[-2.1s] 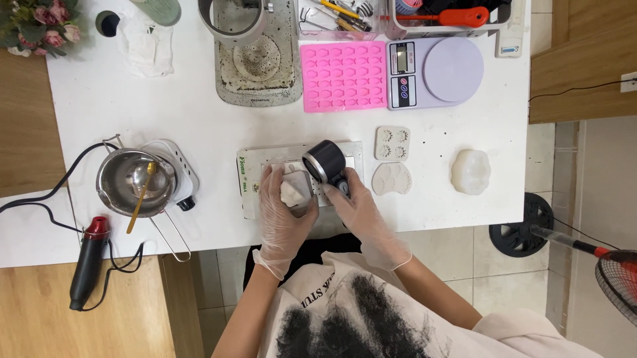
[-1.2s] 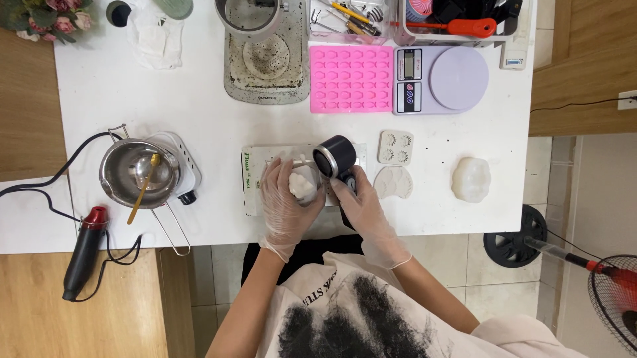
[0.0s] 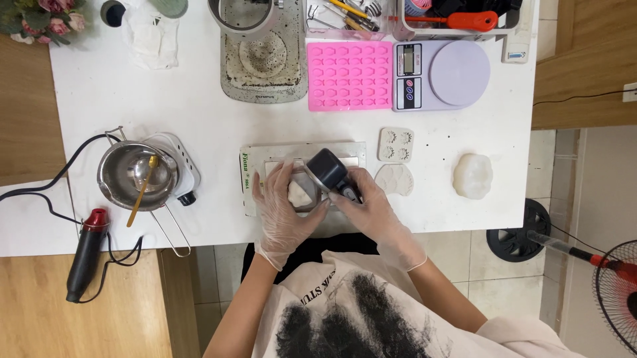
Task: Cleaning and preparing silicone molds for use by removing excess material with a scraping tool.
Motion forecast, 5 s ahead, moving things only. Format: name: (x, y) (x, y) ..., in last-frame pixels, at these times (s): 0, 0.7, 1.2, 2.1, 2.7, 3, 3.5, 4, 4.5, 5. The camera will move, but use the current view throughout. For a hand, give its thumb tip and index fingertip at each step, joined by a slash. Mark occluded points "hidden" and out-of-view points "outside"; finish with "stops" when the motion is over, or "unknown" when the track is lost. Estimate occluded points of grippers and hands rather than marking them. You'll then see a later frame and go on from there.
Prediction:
black handheld blower fan: (338, 182) (337, 180) (337, 182) (331, 183) (325, 187) (326, 186) (326, 186) (325, 189) (327, 195) (323, 194)
white wax figurine: (298, 194) (302, 196) (303, 196) (302, 193) (299, 201) (302, 202) stops
left hand: (324, 202)/(288, 162) (332, 195)/(299, 155) (334, 190)/(310, 154) (337, 191)/(313, 154) (333, 195)/(305, 161) (338, 199)/(309, 161) (339, 199)/(309, 163) (337, 199)/(308, 163) (338, 209)/(312, 172) (337, 205)/(306, 171)
right hand: (333, 196)/(339, 173) (336, 197)/(336, 175) (337, 204)/(335, 174) (330, 210)/(334, 182) (343, 150)/(333, 145) (304, 157)/(301, 153) (311, 156)/(306, 149) (238, 145)/(236, 139) (153, 178)/(148, 173) (257, 93)/(254, 100)

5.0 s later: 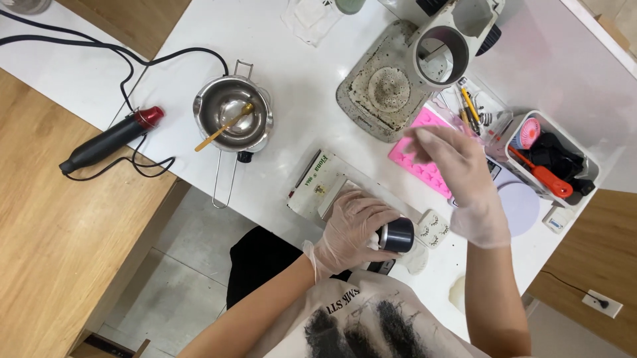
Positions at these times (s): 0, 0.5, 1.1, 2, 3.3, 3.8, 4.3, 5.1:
black handheld blower fan: (395, 242) (400, 243) (395, 239) (399, 242) (392, 241) (405, 250) (409, 243) (423, 241)
white wax figurine: (374, 240) (379, 240) (377, 236) (381, 218) (383, 230) (381, 225) (378, 226) (387, 227)
left hand: (396, 257)/(399, 215) (402, 250)/(404, 212) (398, 252)/(404, 209) (382, 214)/(388, 187) (387, 215)/(378, 191) (384, 217)/(376, 201) (385, 219)/(373, 198) (381, 240)/(395, 211)
right hand: (425, 137)/(407, 136) (382, 281)/(399, 251) (378, 262)/(390, 242) (386, 254)/(399, 245) (377, 258)/(389, 251) (395, 252)/(398, 241) (387, 235)/(407, 226) (401, 232)/(419, 227)

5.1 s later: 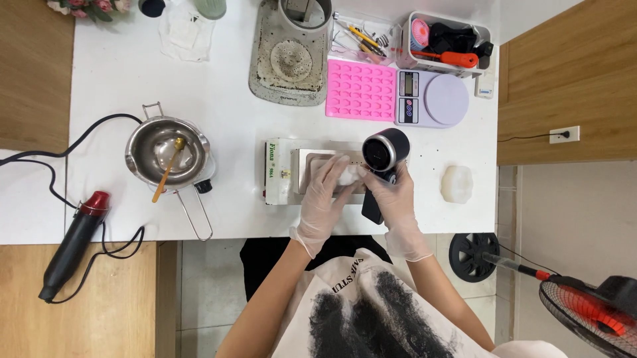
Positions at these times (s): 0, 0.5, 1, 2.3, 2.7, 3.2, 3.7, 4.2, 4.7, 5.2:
black handheld blower fan: (382, 167) (381, 159) (381, 154) (391, 155) (389, 163) (384, 172) (385, 179) (383, 185) (399, 181) (415, 171)
white wax figurine: (348, 174) (345, 174) (342, 179) (334, 170) (333, 166) (331, 168) (330, 175) (327, 179) (330, 177) (333, 178)
left hand: (352, 188)/(345, 157) (348, 188)/(342, 157) (343, 197)/(343, 161) (345, 186)/(330, 154) (346, 179)/(329, 148) (345, 178)/(325, 151) (342, 185)/(325, 159) (338, 189)/(323, 162) (339, 189)/(326, 162) (343, 189)/(330, 161)
right hand: (362, 171)/(374, 159) (369, 175)/(370, 170) (371, 185)/(372, 174) (377, 180)/(381, 174) (374, 182)/(380, 180) (368, 184)/(378, 181) (365, 186)/(379, 181) (380, 181)/(382, 176) (381, 184)/(377, 172) (399, 179)/(394, 161)

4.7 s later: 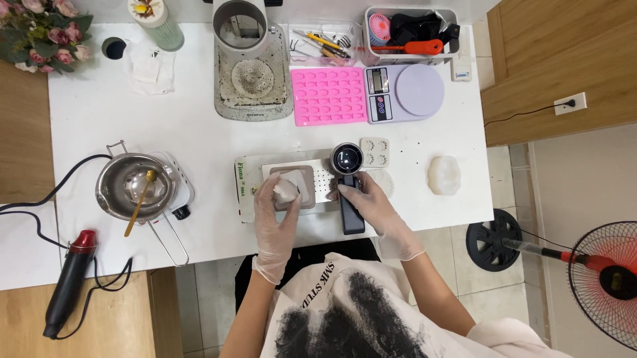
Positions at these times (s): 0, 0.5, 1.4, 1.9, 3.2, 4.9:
black handheld blower fan: (349, 185) (359, 175) (397, 165) (414, 154) (408, 157) (408, 157)
white wax figurine: (285, 190) (287, 191) (289, 191) (289, 188) (266, 192) (101, 228)
left hand: (298, 200)/(276, 176) (301, 200)/(280, 174) (303, 200)/(285, 174) (300, 198)/(282, 174) (283, 202)/(258, 182) (92, 225)/(91, 215)
right hand: (341, 189)/(340, 177) (357, 182)/(353, 164) (397, 165)/(396, 156) (409, 161)/(417, 155) (295, 211)/(286, 166) (256, 182)/(250, 168)

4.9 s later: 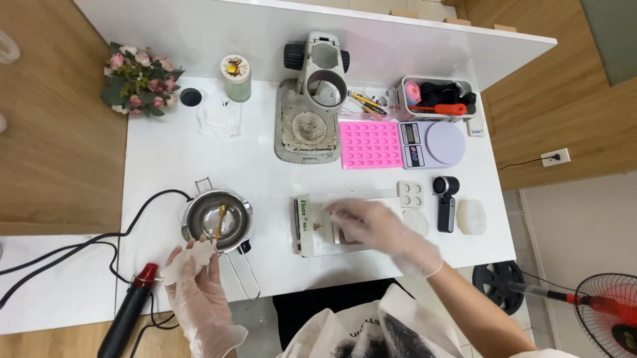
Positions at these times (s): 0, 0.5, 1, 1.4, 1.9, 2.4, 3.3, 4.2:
black handheld blower fan: (446, 202) (446, 202) (447, 186) (447, 191) stops
white wax figurine: (189, 262) (191, 281) (258, 234) (271, 234) (272, 236) (274, 235) (281, 233) (271, 232)
yellow craft knife: (365, 100) (365, 100) (365, 100) (365, 100) (365, 100) (365, 100) (365, 100) (356, 79)
left hand: (184, 258)/(179, 249) (182, 273)/(184, 265) (254, 227)/(249, 225) (262, 227)/(258, 223) (264, 229)/(259, 228) (265, 229)/(261, 227) (271, 229)/(270, 226) (254, 235)/(255, 224)
right hand: (338, 219)/(329, 206) (459, 118)/(460, 117) (435, 202)/(451, 203) (438, 200)/(451, 203) (437, 200)/(449, 204) (438, 200)/(447, 206) (446, 195)/(464, 195) (359, 81)/(359, 77)

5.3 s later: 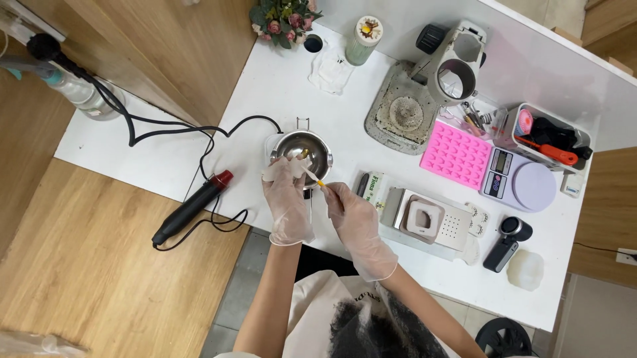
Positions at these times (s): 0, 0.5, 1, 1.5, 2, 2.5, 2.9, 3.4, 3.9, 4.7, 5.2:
white wax figurine: (285, 170) (285, 170) (286, 165) (312, 176) (396, 206) (456, 238) (466, 238) (481, 221) (480, 224) (476, 229) (476, 229)
white square silicone mold: (423, 219) (423, 219) (423, 219) (423, 219) (423, 219) (423, 219) (423, 219) (439, 220) (439, 215) (390, 203) (322, 178)
yellow craft knife: (320, 182) (318, 176) (323, 174) (384, 212) (486, 229) (480, 255) (493, 250) (502, 236) (488, 250) (428, 203) (343, 166)
left hand: (281, 165)/(278, 159) (285, 164)/(279, 158) (274, 163)/(286, 157) (309, 164)/(317, 160) (417, 201)/(411, 197) (483, 235)/(478, 231) (481, 242)/(480, 206) (439, 241)/(449, 197) (434, 235)/(443, 195) (397, 223)/(387, 181) (315, 175)/(314, 167)
right hand: (326, 191)/(330, 187) (323, 184)/(327, 184) (330, 183)/(330, 181) (384, 219)/(387, 208) (460, 231)/(483, 219) (467, 252)/(458, 244) (476, 248)/(471, 240) (489, 233)/(507, 227) (484, 238)/(510, 226) (440, 210)/(426, 197) (333, 178)/(331, 173)

